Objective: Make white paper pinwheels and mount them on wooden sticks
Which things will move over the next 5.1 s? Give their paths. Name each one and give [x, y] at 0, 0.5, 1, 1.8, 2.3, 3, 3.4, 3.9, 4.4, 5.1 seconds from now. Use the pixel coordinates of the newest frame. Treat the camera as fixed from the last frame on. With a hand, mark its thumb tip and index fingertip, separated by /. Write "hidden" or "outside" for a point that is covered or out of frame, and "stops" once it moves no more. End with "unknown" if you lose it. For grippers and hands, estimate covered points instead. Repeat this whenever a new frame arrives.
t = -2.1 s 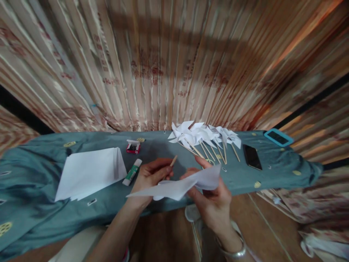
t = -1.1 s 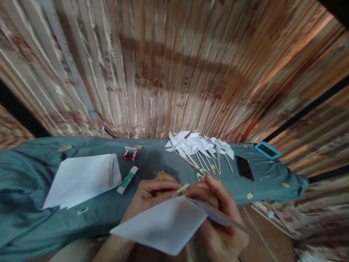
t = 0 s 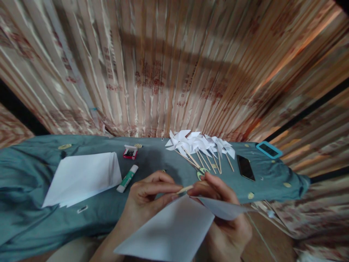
white paper pinwheel: [179, 224] [178, 222] [179, 222] [180, 223] [179, 222] [179, 222] [179, 222] [180, 222] [182, 223] [163, 185]
wooden stick: [183, 190] [182, 189] [182, 189] [182, 189] [182, 189] [182, 190] [183, 190] [183, 190] [184, 190] [138, 184]
left hand: [182, 196]/[184, 190] [181, 194]/[184, 189] [182, 194]/[184, 188] [181, 195]/[184, 189] [182, 195]/[184, 190] [182, 196]/[184, 191] [182, 196]/[185, 191] [181, 196]/[184, 191] [182, 195]/[187, 192] [160, 189]/[159, 188]
right hand: [194, 202]/[209, 176] [194, 202]/[208, 176] [194, 202]/[209, 176] [194, 202]/[209, 177] [194, 204]/[209, 179] [194, 203]/[209, 178] [192, 203]/[206, 178] [194, 203]/[207, 179] [193, 201]/[205, 178] [163, 182]/[165, 175]

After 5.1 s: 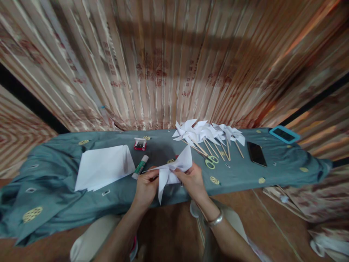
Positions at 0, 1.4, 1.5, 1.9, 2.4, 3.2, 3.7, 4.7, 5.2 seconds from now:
white paper pinwheel: [172, 170] [166, 168] [166, 169] [166, 170] [170, 168] [169, 167] [170, 168] [166, 176] [162, 192]
wooden stick: [149, 170] hidden hidden hidden [152, 208] [154, 207] [157, 209] [157, 165] [160, 168]
left hand: [170, 174]/[169, 173] [166, 176]/[166, 175] [166, 176]/[166, 175] [165, 178]/[165, 178] [172, 177]/[171, 179] [173, 178]/[171, 178] [174, 179]/[171, 182] [160, 170]/[159, 168] unknown
right hand: [172, 168]/[174, 162] [167, 171]/[168, 166] [167, 171]/[168, 167] [167, 173]/[168, 169] [171, 170]/[172, 167] [171, 170]/[171, 167] [171, 172]/[172, 168] [169, 176]/[170, 172] [175, 191]/[162, 181]

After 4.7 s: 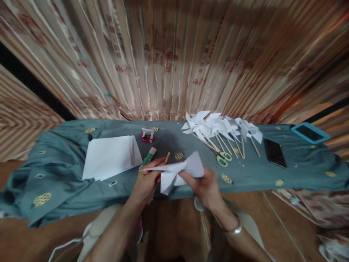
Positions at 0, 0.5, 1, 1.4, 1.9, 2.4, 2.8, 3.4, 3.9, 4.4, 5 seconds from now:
white paper pinwheel: [177, 172] [176, 192] [181, 192] [175, 190] [175, 194] stops
wooden stick: [166, 159] [171, 163] [176, 168] [180, 173] [182, 175] stops
right hand: [180, 171]/[180, 168] [189, 192]/[175, 181] [194, 193]/[186, 176] [194, 191]/[189, 174] [189, 196]/[186, 179] [192, 190]/[185, 178] [191, 191]/[185, 178] [192, 193]/[186, 179] stops

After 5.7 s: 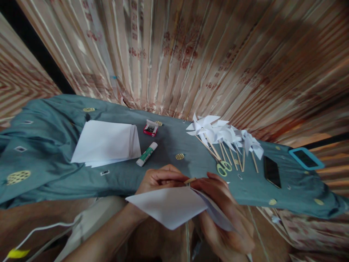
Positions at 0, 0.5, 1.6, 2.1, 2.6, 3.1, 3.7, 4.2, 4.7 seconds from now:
white paper pinwheel: [183, 202] [188, 201] [174, 163] [173, 165] [169, 173] [175, 165] [181, 192] stops
wooden stick: [189, 180] [188, 181] hidden [148, 202] [151, 193] [155, 186] [180, 174] [181, 176] [181, 179]
left hand: [186, 184]/[188, 182] [187, 185]/[185, 181] [173, 171]/[173, 169] [176, 175]/[174, 171] [172, 182]/[170, 176] [171, 169]/[169, 163] [181, 182]/[181, 173] [184, 186]/[183, 185] [183, 186]/[183, 183]
right hand: [198, 204]/[197, 187] [198, 194]/[196, 186] [176, 166]/[176, 163] [173, 169]/[174, 166] [169, 175]/[171, 171] [175, 170]/[177, 166] [197, 198]/[192, 184] [190, 196]/[192, 180] [191, 201]/[194, 180]

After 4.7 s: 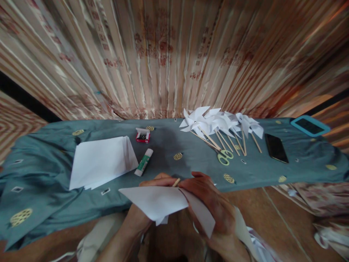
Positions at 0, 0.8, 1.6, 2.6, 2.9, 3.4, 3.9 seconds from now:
white paper pinwheel: [172, 201] [169, 200] [170, 179] [169, 180] [169, 181] [173, 179] [166, 181]
wooden stick: [176, 183] [176, 184] hidden hidden hidden hidden [154, 247]
left hand: [178, 192]/[180, 186] [175, 190]/[177, 185] [169, 186]/[169, 188] [174, 195]/[170, 182] [174, 195]/[171, 180] [174, 197]/[173, 199] [170, 200]/[168, 207]
right hand: [187, 206]/[183, 186] [189, 203]/[179, 186] [170, 182]/[171, 176] [171, 184]/[170, 176] [171, 183]/[170, 176] [173, 184]/[173, 178] [166, 187]/[168, 179]

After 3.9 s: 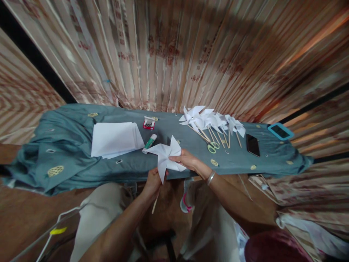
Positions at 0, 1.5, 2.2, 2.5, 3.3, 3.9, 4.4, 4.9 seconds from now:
white paper pinwheel: [167, 156] [166, 158] [167, 156] [167, 155] [167, 156] [168, 156] [168, 154] [169, 144]
wooden stick: [156, 199] [160, 198] [162, 196] [162, 196] [163, 196] [165, 195] [165, 194] [167, 179]
left hand: [169, 170]/[167, 175] [172, 167]/[170, 171] [172, 167]/[171, 171] [172, 166]/[171, 171] [172, 163]/[172, 172] [172, 163]/[173, 171] [172, 162]/[172, 169] [172, 151]/[173, 164]

